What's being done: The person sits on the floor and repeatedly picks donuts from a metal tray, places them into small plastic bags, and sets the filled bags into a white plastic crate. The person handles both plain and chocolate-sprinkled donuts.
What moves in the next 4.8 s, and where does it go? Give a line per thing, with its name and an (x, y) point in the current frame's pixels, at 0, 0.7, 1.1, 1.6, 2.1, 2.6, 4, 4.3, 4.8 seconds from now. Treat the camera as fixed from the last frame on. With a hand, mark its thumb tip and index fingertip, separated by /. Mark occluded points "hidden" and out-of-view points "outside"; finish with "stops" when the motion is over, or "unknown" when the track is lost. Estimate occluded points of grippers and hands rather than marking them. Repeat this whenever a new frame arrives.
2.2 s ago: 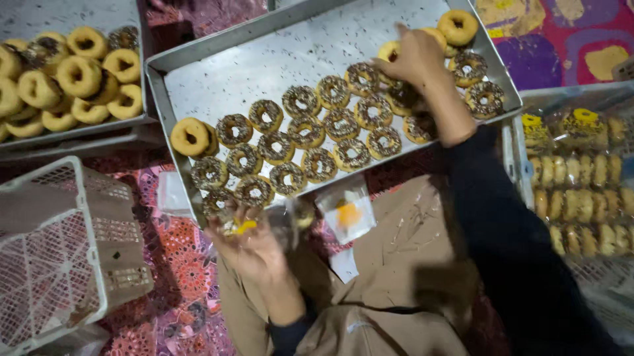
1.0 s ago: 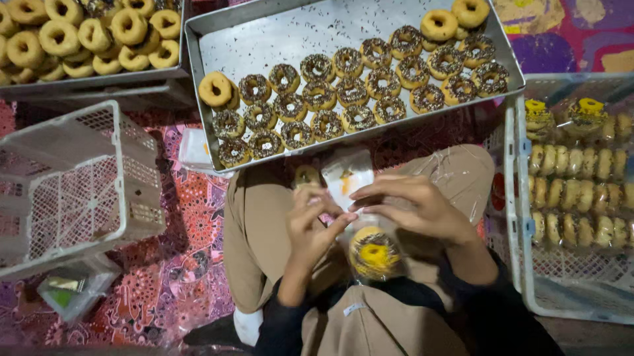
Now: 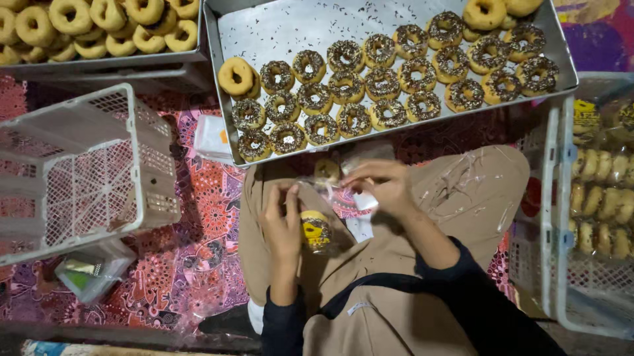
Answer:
chocolate-sprinkled donut: (315, 229) (306, 238) (305, 200) (325, 177) (330, 194) (574, 278) hidden hidden hidden
donut in clear wrapper: (327, 170) (327, 170) (327, 170) (322, 171) (336, 186) (571, 278) (576, 276) stops
clear bag with yellow logo: (316, 223) (306, 235) (308, 202) (326, 178) (330, 196) (575, 279) hidden hidden hidden
left hand: (292, 188)/(293, 190) (288, 195)/(289, 198) (289, 205)/(288, 208) (319, 178)/(311, 184) (351, 199)/(359, 196) (364, 213)/(382, 202) (361, 193)/(352, 185) stops
right hand: (356, 177)/(352, 170) (415, 185)/(412, 160) (326, 199)/(324, 202) (335, 174)/(347, 169) (317, 205)/(329, 176) (570, 290)/(599, 268) (367, 176)/(367, 164) (365, 171)/(361, 155) (369, 172)/(365, 158)

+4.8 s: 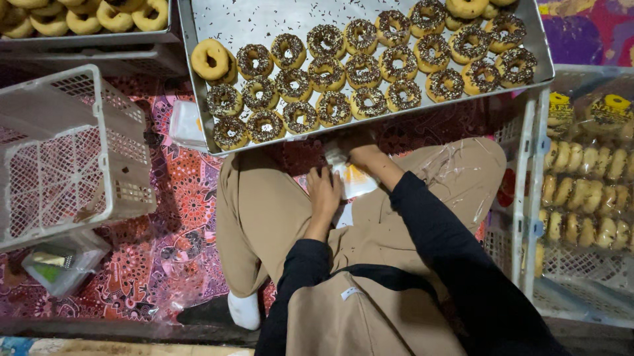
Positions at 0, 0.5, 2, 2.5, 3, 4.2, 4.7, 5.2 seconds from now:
chocolate-sprinkled donut: (467, 6) (467, 6) (351, 186) (374, 211) (333, 210) (293, 190) (314, 170) (314, 170)
chocolate-sprinkled donut: (503, 2) (503, 2) (503, 2) (503, 2) (503, 2) hidden hidden outside
clear bag with yellow logo: (351, 172) (408, 136) (346, 182) (371, 212) (334, 211) (295, 192) (314, 170) (314, 170)
clear bag with yellow logo: hidden hidden hidden hidden hidden (352, 175) (362, 177) (299, 161)
left hand: (337, 174)/(328, 168) (415, 186)/(420, 173) (324, 178)/(314, 157) (367, 242)/(356, 228) (338, 241)/(333, 233) (280, 193)/(276, 199) (361, 172)/(364, 177) (276, 138)/(292, 128)
right hand: (349, 157)/(345, 144) (384, 188)/(381, 175) (368, 204)/(368, 191) (385, 241)/(376, 227) (362, 242)/(357, 224) (341, 177)/(349, 177) (365, 191)/(356, 183) (450, 26)/(477, 25)

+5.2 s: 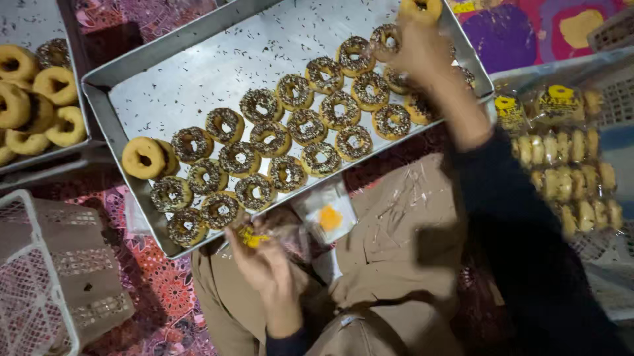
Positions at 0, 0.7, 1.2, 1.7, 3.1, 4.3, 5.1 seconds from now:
chocolate-sprinkled donut: (421, 9) (323, 253) (270, 261) outside (274, 226) (276, 221) (276, 221)
chocolate-sprinkled donut: (144, 158) (144, 158) (144, 158) (144, 158) (144, 158) (141, 155) (303, 277)
clear bag with yellow logo: (260, 237) (268, 224) (276, 257) (356, 348) (275, 224) stops
clear bag with yellow logo: hidden hidden hidden hidden (317, 212) (170, 303) (297, 270)
left hand: (225, 230)/(240, 214) (246, 234)/(262, 211) (258, 264)/(275, 228) (318, 318)/(318, 309) (267, 228)/(263, 229) (143, 322)/(152, 299) (280, 270)/(262, 245)
right hand: (374, 58)/(400, 50) (325, 269)/(332, 228) (317, 278)/(319, 265) (349, 315)/(330, 297) (322, 202)/(318, 188) (156, 175)/(145, 136) (322, 286)/(315, 279)

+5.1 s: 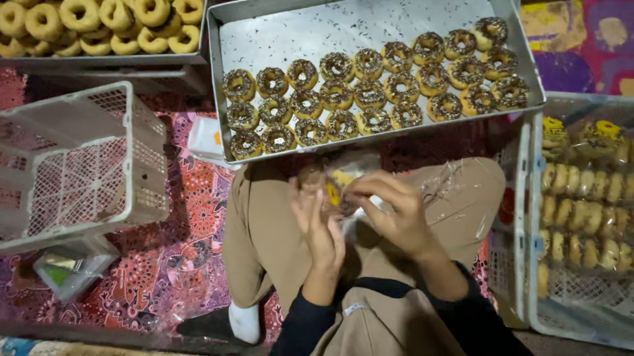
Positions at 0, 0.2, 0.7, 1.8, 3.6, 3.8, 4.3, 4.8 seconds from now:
chocolate-sprinkled donut: (311, 178) (311, 178) (311, 178) (311, 178) (481, 230) (590, 296) (559, 299) hidden
chocolate-sprinkled donut: (311, 175) (311, 175) (311, 175) (311, 175) (484, 241) (602, 295) (574, 299) hidden
chocolate-sprinkled donut: (343, 190) (371, 256) (387, 225) (314, 240) (500, 256) (618, 293) (591, 296) hidden
clear bag with yellow logo: (311, 175) (311, 175) (311, 175) (311, 175) (484, 241) (602, 295) (574, 299) hidden
clear bag with yellow logo: (336, 190) (368, 253) (384, 227) (314, 246) (474, 256) (606, 293) (585, 297) hidden
left hand: (319, 192)/(307, 174) (347, 220)/(355, 215) (360, 246)/(361, 234) (287, 207)/(287, 209) (383, 245)/(394, 211) (372, 218)/(381, 205) (353, 218)/(363, 212) (349, 222)/(341, 207)
right hand: (358, 198)/(355, 187) (376, 232)/(364, 214) (378, 246)/(368, 241) (358, 225)/(351, 202) (457, 268)/(473, 241) (568, 299)/(617, 285) (556, 282)/(595, 284) (544, 241)/(562, 247)

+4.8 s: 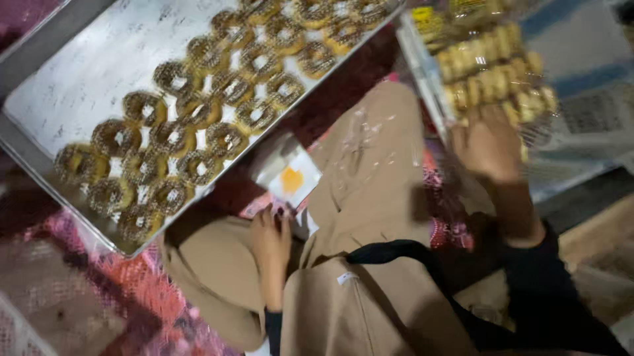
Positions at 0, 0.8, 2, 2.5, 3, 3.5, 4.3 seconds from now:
chocolate-sprinkled donut: (200, 166) (200, 166) (206, 146) (218, 198) (223, 231) (286, 293) (226, 290)
clear bag with yellow logo: hidden (269, 179) (224, 232) (216, 226) (215, 239) (285, 285) (234, 286)
left hand: (286, 217)/(271, 207) (274, 184)/(280, 178) (197, 247)/(205, 233) (194, 244)/(201, 213) (210, 233)/(196, 210) (270, 261)/(261, 264) (272, 308)/(264, 295)
right hand: (456, 128)/(472, 123) (292, 195)/(282, 191) (219, 168)/(225, 124) (236, 207)/(221, 168) (254, 238)/(239, 226) (277, 256)/(252, 242) (301, 275)/(280, 264)

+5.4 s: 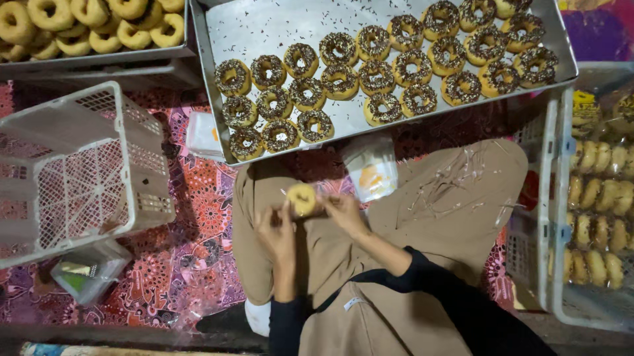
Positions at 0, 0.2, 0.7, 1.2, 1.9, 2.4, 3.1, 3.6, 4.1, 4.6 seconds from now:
chocolate-sprinkled donut: (301, 200) (308, 202) (327, 170) stops
chocolate-sprinkled donut: (382, 110) (382, 110) (382, 110) (382, 110) (356, 199) (356, 212) (361, 231) (309, 208) (329, 167) (328, 167)
clear bag with yellow logo: (304, 201) (310, 204) (326, 169) (326, 169) (326, 169) (326, 169) (326, 169) (326, 169) hidden hidden
clear bag with yellow logo: hidden hidden (360, 176) (319, 180) (320, 183) (348, 212) (358, 230) (312, 208) (329, 167) (328, 167)
left hand: (286, 201)/(283, 206) (293, 206)/(290, 215) (355, 170)/(352, 168) (303, 166)/(312, 164) (302, 180)/(311, 165) (327, 200)/(321, 181) (342, 234)/(342, 228) (296, 206)/(292, 213) (318, 170)/(312, 169) (353, 175)/(355, 165)
right hand: (319, 197)/(318, 199) (346, 192)/(344, 190) (370, 184)/(364, 180) (369, 148)/(385, 139) (354, 213)/(363, 176) (369, 225)/(355, 213) (413, 191)/(412, 174) (324, 200)/(320, 204) (366, 167)/(363, 153) (374, 205)/(373, 173)

